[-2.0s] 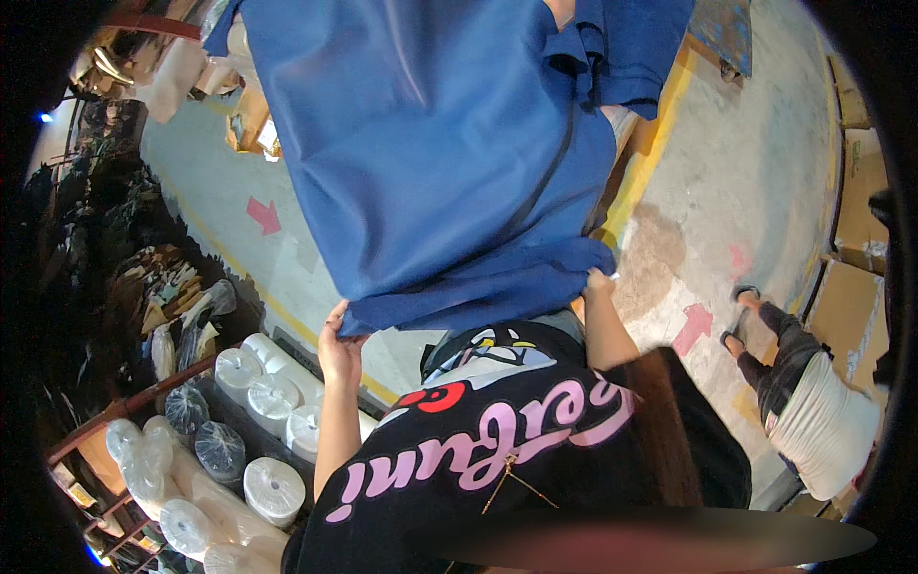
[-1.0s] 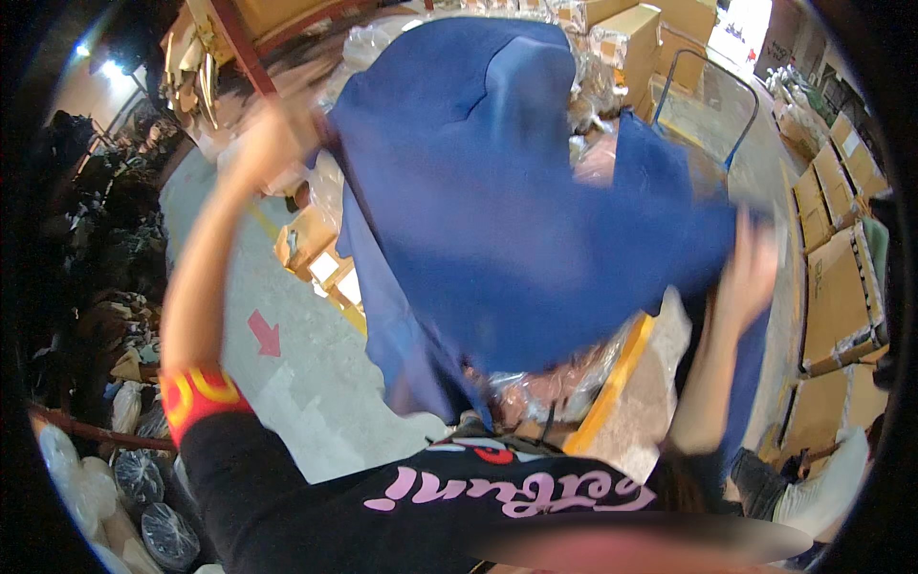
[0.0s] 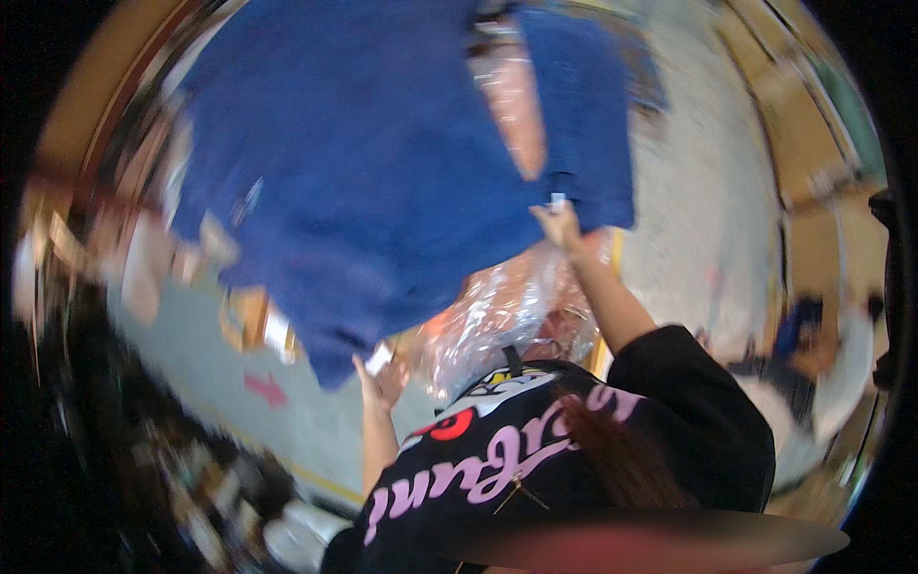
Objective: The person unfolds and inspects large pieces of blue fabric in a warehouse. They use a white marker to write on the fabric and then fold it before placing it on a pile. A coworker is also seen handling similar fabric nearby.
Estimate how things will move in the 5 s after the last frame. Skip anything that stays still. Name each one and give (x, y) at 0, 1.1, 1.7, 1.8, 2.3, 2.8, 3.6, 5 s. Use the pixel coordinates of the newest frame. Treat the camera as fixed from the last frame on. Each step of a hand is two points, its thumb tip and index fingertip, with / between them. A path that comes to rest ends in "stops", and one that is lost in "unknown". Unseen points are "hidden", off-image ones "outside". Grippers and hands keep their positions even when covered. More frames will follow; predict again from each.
large blue leather sheet: (366, 165) (373, 144) stops
white marker: (556, 202) (642, 391) (634, 400) (634, 409) (646, 435) (647, 451) (607, 499) (663, 519)
left hand: (352, 359)/(388, 352) (419, 306)/(426, 314) (440, 308)/(443, 315) (446, 311)/(448, 318) (465, 305)/(456, 309) (533, 345)/(535, 343) (557, 359)/(551, 362) (695, 404)/(687, 399)
right hand: (532, 210)/(548, 211) (627, 390)/(633, 395) (620, 402)/(625, 406) (619, 411)/(625, 415) (635, 435)/(637, 439) (637, 449)/(638, 452) (601, 493)/(598, 497) (662, 513)/(656, 516)

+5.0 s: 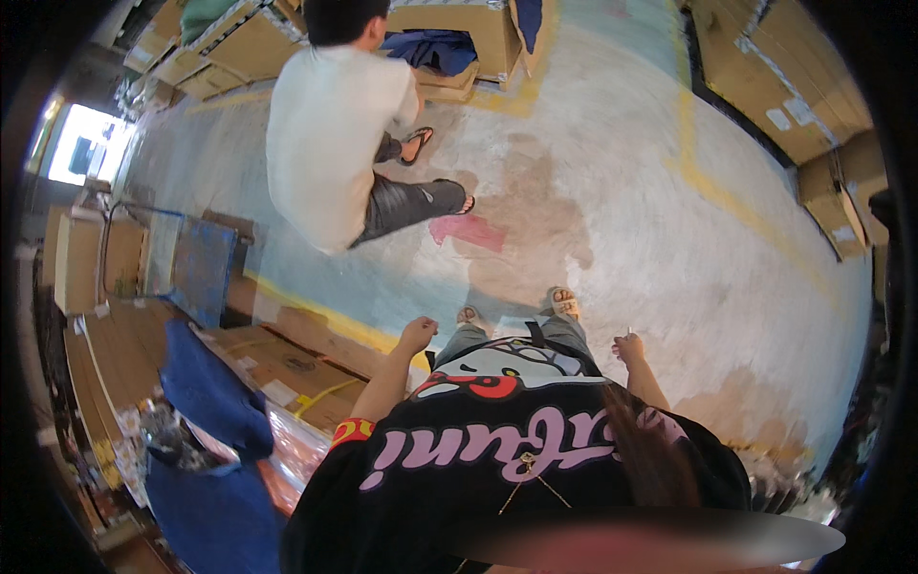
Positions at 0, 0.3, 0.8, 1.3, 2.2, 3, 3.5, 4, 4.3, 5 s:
white marker: (628, 333) (671, 267) (655, 273) (659, 264) (661, 254) (648, 167) (633, 113) (645, 120) (622, 108) (628, 104)
left hand: (435, 322)/(433, 327) (471, 365)/(466, 372) (474, 372)/(472, 375) (482, 396)/(480, 397) (486, 318)/(481, 325) (496, 171)/(488, 182) (519, 122)/(515, 137) (517, 142)/(514, 155) (526, 151)/(530, 166) (530, 149)/(531, 161)
right hand: (614, 338)/(618, 344) (659, 274)/(663, 278) (646, 280)/(649, 283) (648, 272)/(652, 275) (655, 251)/(656, 263) (640, 164)/(643, 175) (626, 110)/(628, 122) (639, 117)/(642, 127) (616, 110)/(619, 111) (621, 104)/(626, 112)

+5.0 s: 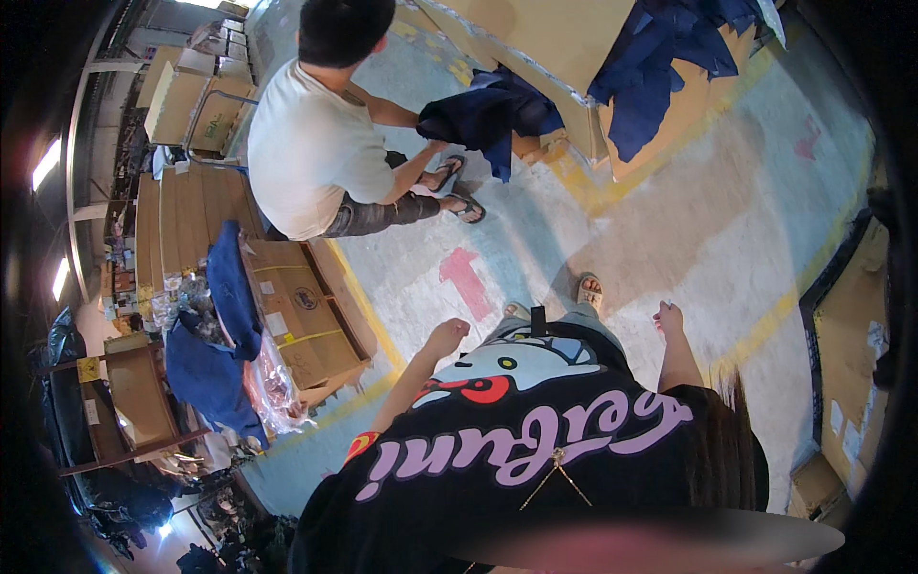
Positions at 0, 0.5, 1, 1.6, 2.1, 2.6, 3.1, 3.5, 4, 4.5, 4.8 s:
large blue leather sheet: (491, 115) (491, 115) (491, 115) (491, 115) (491, 115) (491, 115) (481, 117) (491, 141) (506, 127) (517, 131) (512, 149)
white marker: (668, 304) (664, 297) (668, 295) (667, 296) (657, 278) (590, 252) (540, 167) hidden hidden hidden hidden
left hand: (464, 328)/(466, 332) (467, 339)/(468, 344) (465, 337)/(470, 341) (470, 341)/(472, 345) (469, 339)/(471, 343) (540, 191)/(536, 189) (463, 87)/(452, 93) (485, 123)/(475, 144) (494, 111)/(483, 125) (497, 114)/(486, 125) (484, 129)/(476, 142)
right hand: (660, 299)/(658, 311) (657, 295)/(655, 305) (659, 290)/(659, 302) (660, 294)/(660, 307) (655, 274)/(648, 285) (593, 241)/(587, 246) (532, 130)/(526, 155) (496, 117)/(513, 132) (517, 102)/(530, 109) (521, 100)/(524, 110) (517, 110)/(529, 117)

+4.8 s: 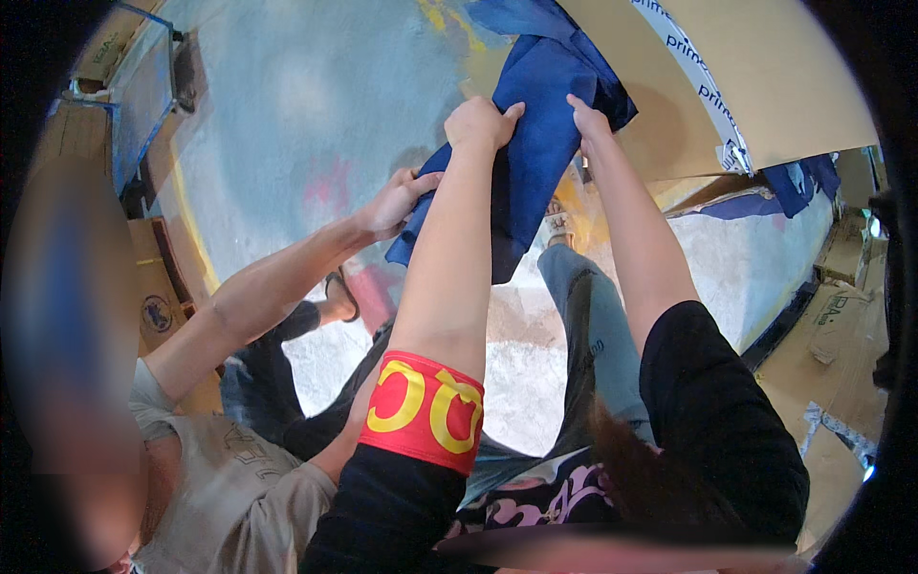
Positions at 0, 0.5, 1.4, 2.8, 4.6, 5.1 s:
large blue leather sheet: (534, 151) (533, 148) (525, 163) (572, 214) hidden hidden
left hand: (522, 108)/(487, 123) (504, 109)/(485, 127) (523, 86)/(480, 113) (466, 236)/(380, 283) unknown
right hand: (566, 92)/(567, 107) (581, 105)/(569, 123) (570, 70)/(575, 91) (588, 161)/(566, 189) unknown

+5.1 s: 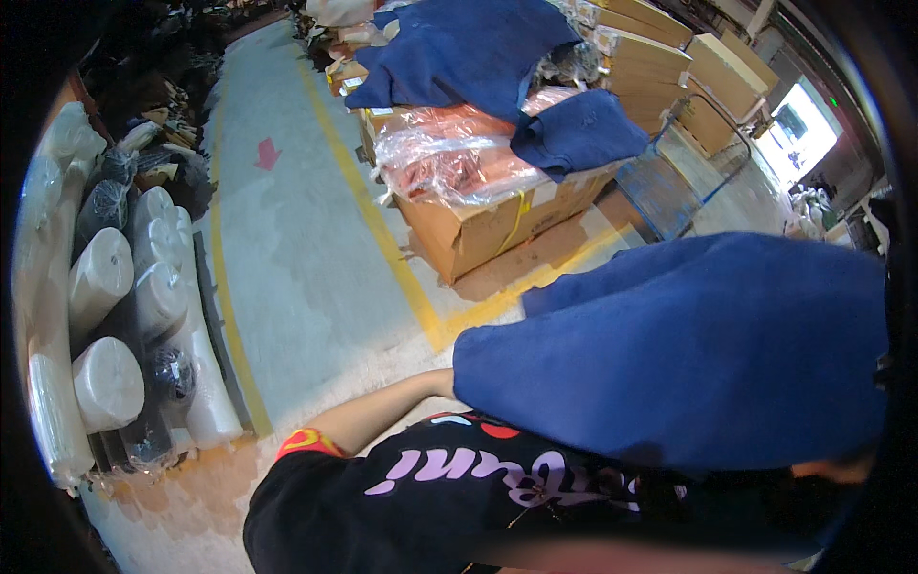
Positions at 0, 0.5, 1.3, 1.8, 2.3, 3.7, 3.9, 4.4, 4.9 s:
large blue leather sheet: (688, 352) (531, 39) (465, 108) (480, 61) (491, 42) (492, 11) (485, 24) (485, 24) (461, 88)
left hand: (499, 400)/(510, 363) (333, 0)/(350, 4) (403, 124)/(401, 137) (397, 66)/(397, 73) (486, 14)/(484, 7) outside (475, 43)/(479, 34) (379, 116)/(368, 130) (397, 104)/(391, 117)

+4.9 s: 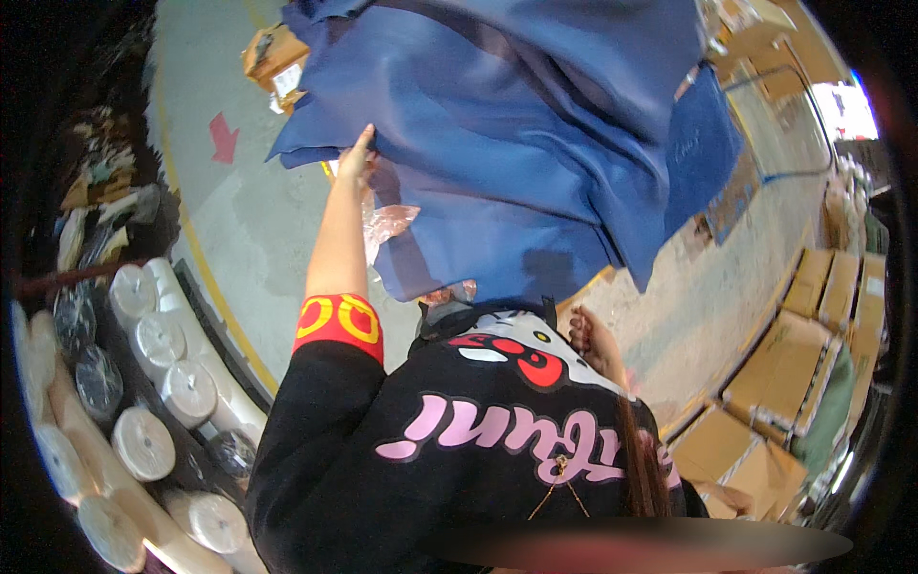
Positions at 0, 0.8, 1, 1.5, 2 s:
large blue leather sheet: (495, 129) (497, 139) (497, 130) (520, 98) (520, 98)
left hand: (371, 130)/(365, 143) (335, 107)/(335, 123) (315, 131)/(323, 132) (486, 288)/(487, 289) (608, 203)/(588, 198)
right hand: (582, 307)/(575, 312) (587, 410)/(581, 411) (583, 401)/(577, 401) (561, 441)/(557, 438) (599, 438)/(595, 438)

